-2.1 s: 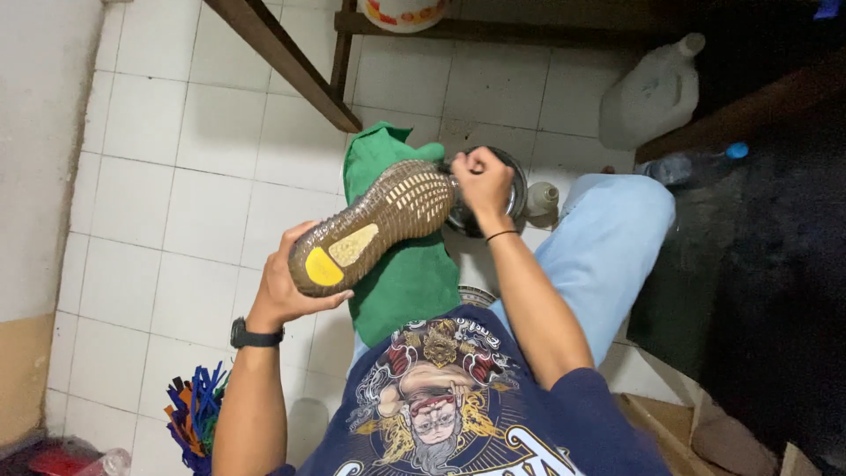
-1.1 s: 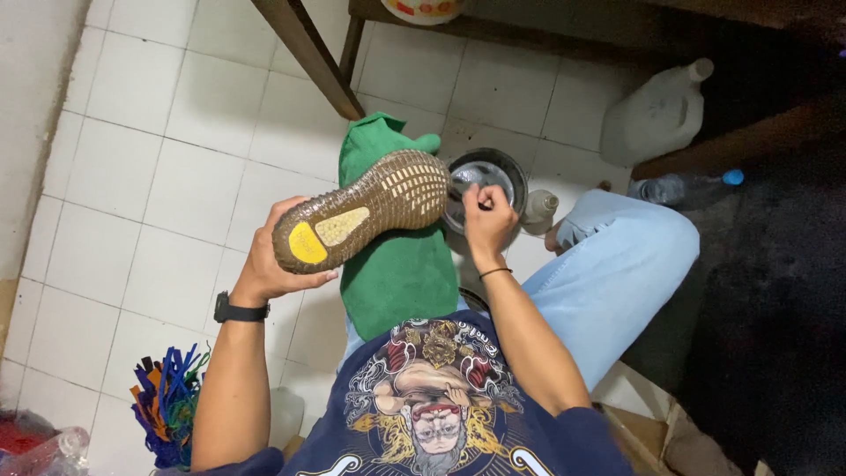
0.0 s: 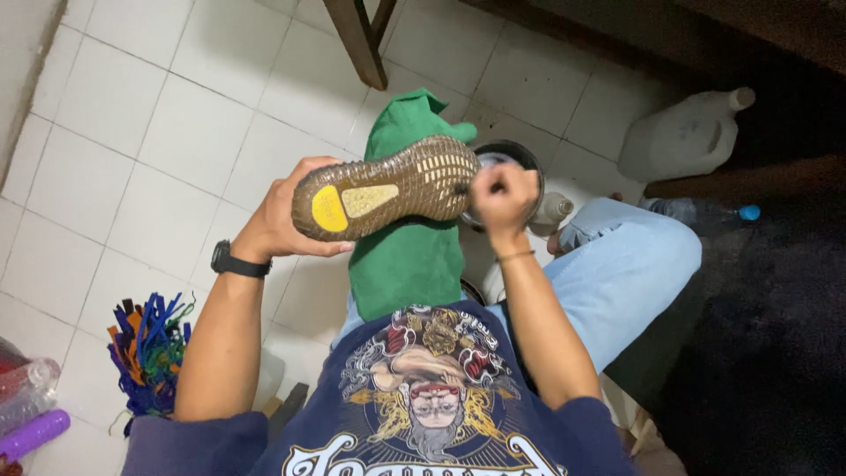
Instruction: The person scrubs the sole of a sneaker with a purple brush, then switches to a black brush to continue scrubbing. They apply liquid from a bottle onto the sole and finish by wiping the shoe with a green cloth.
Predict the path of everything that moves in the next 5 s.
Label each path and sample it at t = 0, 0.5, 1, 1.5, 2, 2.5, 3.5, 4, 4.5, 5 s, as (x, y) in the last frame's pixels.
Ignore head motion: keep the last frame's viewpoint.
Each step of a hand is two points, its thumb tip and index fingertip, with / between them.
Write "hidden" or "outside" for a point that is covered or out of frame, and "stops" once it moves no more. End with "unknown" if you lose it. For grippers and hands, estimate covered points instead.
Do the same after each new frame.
grey sneaker with brown and yellow sole: (386, 190) (402, 198) (408, 199) (420, 198) (426, 207) (422, 216) (423, 216) (429, 213) (464, 194) (568, 171)
small black brush: (471, 188) (485, 171) (485, 170) (482, 165) (463, 179) (453, 181) (483, 210) (498, 172) (592, 157) hidden
left hand: (349, 252)/(342, 165) (370, 257)/(364, 169) (378, 255)/(373, 172) (396, 262)/(389, 174) (406, 269)/(401, 178) (410, 273)/(400, 187) (397, 272)/(380, 191) (401, 274)/(386, 189) (435, 258)/(426, 161) (545, 228)/(572, 124)
right hand: (478, 177)/(481, 192) (491, 156)/(494, 177) (486, 160)/(492, 177) (485, 155)/(495, 173) (476, 157)/(483, 177) (474, 152)/(483, 176) (488, 194)/(493, 212) (503, 169)/(508, 186) (600, 158)/(605, 161) unknown

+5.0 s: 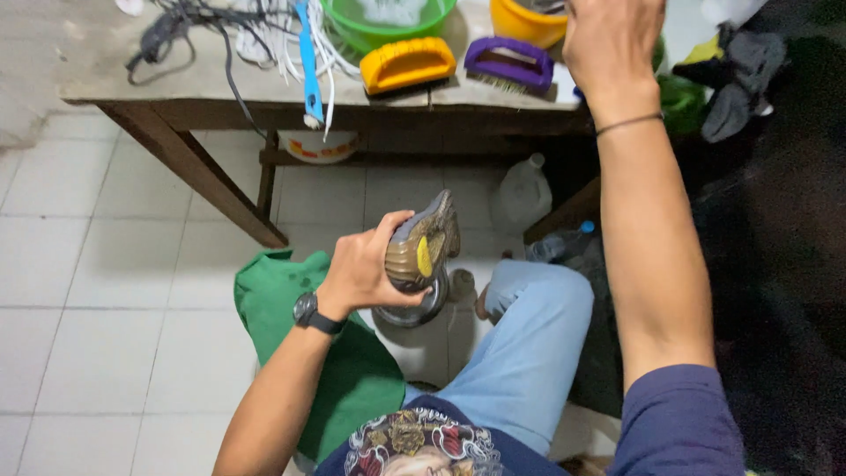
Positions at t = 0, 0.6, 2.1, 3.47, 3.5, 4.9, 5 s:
grey sneaker with brown and yellow sole: (423, 245) (413, 265) (402, 265) (403, 269) (403, 269) (381, 261) (380, 261)
whitish ribbed-neck bottle: (461, 287) (461, 287) (450, 274) (477, 260) (476, 260) (482, 253) (481, 254)
left hand: (429, 290)/(409, 215) (415, 299)/(416, 248) (401, 298)/(406, 244) (401, 298)/(407, 246) (400, 298)/(406, 246) (362, 288)/(376, 233) (361, 287)/(376, 232)

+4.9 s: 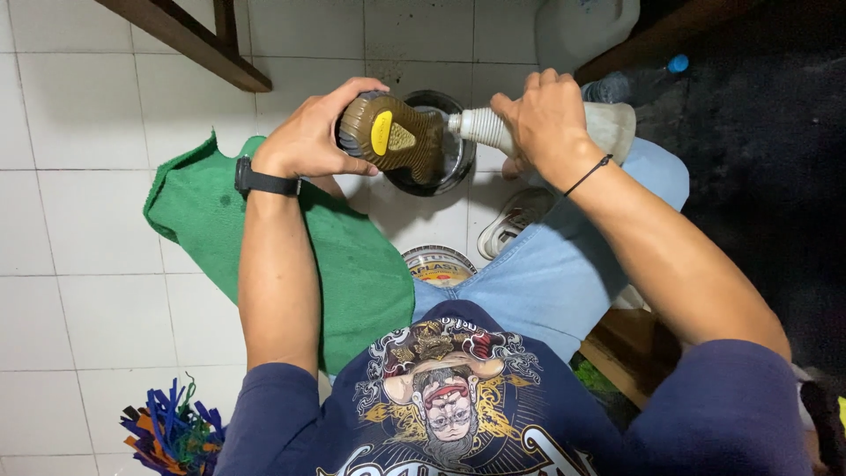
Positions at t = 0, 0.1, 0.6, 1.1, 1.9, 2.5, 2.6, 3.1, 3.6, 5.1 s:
grey sneaker with brown and yellow sole: (394, 136) (393, 136) (396, 137) (392, 136) (389, 122) (397, 121) (402, 122) (430, 131) (436, 133) (412, 143)
whitish ribbed-neck bottle: (545, 130) (543, 131) (544, 133) (539, 134) (524, 146) (499, 125) (503, 125) (492, 135) (493, 146) (493, 146)
left hand: (371, 174)/(385, 92) (370, 173)/(385, 91) (373, 174)/(391, 93) (369, 170)/(390, 91) (369, 161)/(383, 78) (379, 157)/(396, 77) (385, 159)/(403, 82) (429, 177)/(436, 97) (441, 182)/(442, 94) (435, 187)/(405, 110)
right hand: (502, 175)/(514, 112) (500, 176)/(510, 112) (501, 178)/(512, 115) (500, 179)/(509, 115) (494, 176)/(494, 130) (490, 157)/(501, 104) (490, 148)/(508, 100) (472, 147)/(501, 125) (481, 174)/(488, 176) (435, 119)/(409, 86)

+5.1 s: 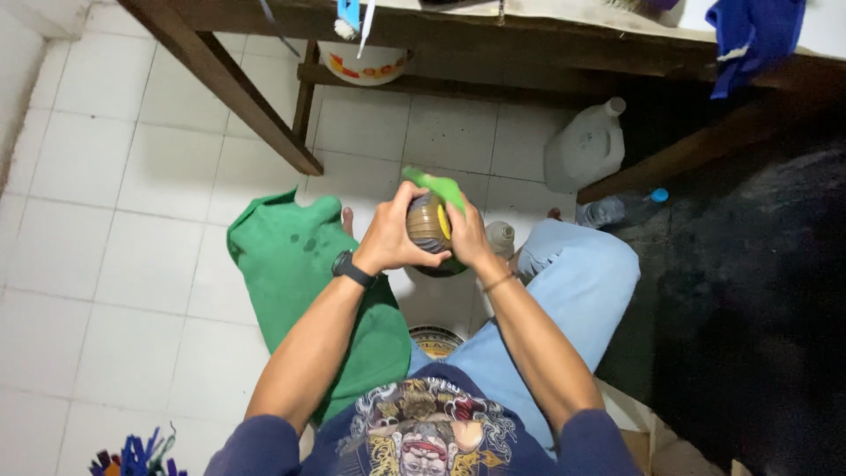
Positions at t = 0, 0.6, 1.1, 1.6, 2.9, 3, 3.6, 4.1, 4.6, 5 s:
grey sneaker with brown and yellow sole: (428, 222) (429, 220) (430, 222) (431, 219) (438, 203) (443, 206) (426, 205) (448, 192) (434, 217) (451, 194)
light green cloth: (439, 186) (460, 195) (455, 194) (447, 203) (511, 174) (528, 176) (490, 175) (551, 157) (490, 185) (419, 249)
left hand: (442, 259)/(426, 197) (447, 252)/(415, 193) (444, 252)/(413, 194) (440, 254)/(409, 199) (410, 244)/(393, 176) (406, 241)/(402, 175) (397, 236)/(402, 181) (379, 200)/(390, 169) (408, 241)/(420, 243) (400, 239)/(412, 250)
right hand: (449, 207)/(432, 181) (460, 215)/(455, 195) (457, 212)/(453, 215) (435, 236)/(431, 226) (499, 172)/(500, 175) (524, 176)/(520, 180) (494, 183)/(490, 168) (541, 167)/(531, 168) (467, 203)/(462, 186) (420, 245)/(428, 229)

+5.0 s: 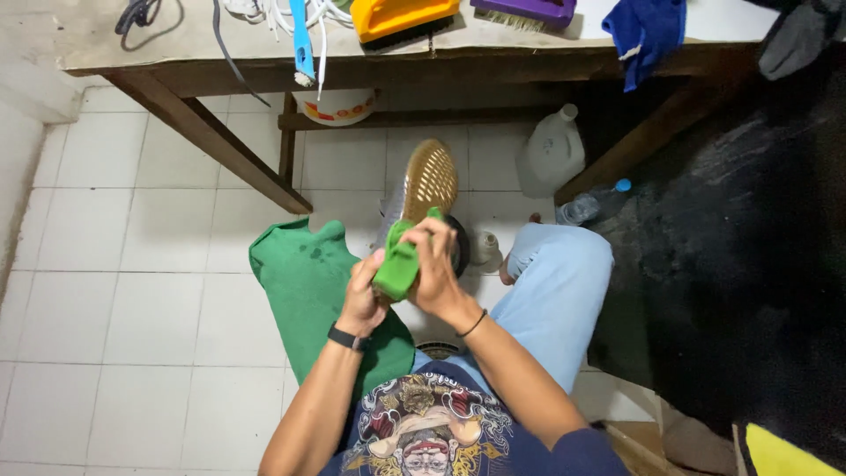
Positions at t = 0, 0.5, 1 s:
grey sneaker with brown and yellow sole: (420, 205) (393, 251) (439, 280)
light green cloth: (399, 259) (484, 207) (542, 208)
left hand: (380, 251)/(392, 260) (332, 276)/(331, 273) (376, 287)/(392, 262)
right hand: (399, 256)/(405, 240) (461, 199)/(459, 188) (528, 199)/(508, 214)

